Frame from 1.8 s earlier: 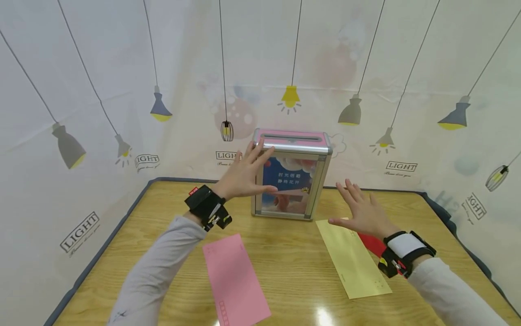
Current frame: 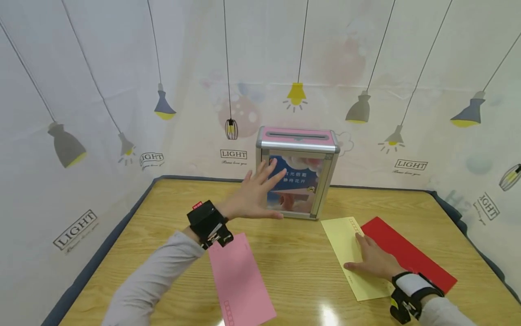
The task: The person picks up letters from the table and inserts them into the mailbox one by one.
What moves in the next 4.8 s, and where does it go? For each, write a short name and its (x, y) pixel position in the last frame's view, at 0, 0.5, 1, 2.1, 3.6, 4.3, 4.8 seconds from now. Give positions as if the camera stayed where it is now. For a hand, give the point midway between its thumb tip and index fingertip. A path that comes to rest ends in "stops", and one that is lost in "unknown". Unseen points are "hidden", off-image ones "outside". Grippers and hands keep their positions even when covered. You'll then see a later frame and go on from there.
yellow envelope: (357, 257) (358, 260) (359, 261) (355, 262) (332, 234) (315, 209) (311, 184)
left hand: (284, 191) (274, 154) (270, 144) (271, 140) (273, 146) stops
right hand: (347, 246) (349, 249) (353, 246) (353, 244) (335, 219) (321, 200) (316, 178)

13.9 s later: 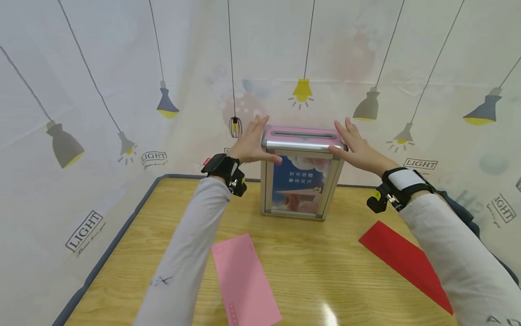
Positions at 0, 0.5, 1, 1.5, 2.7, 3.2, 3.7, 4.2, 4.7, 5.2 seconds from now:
left hand: (274, 140) (268, 152) (263, 162) unknown
right hand: (330, 136) (341, 146) (343, 154) (350, 169) (366, 209) (373, 231) (383, 242) (387, 242) (387, 244) (389, 246)

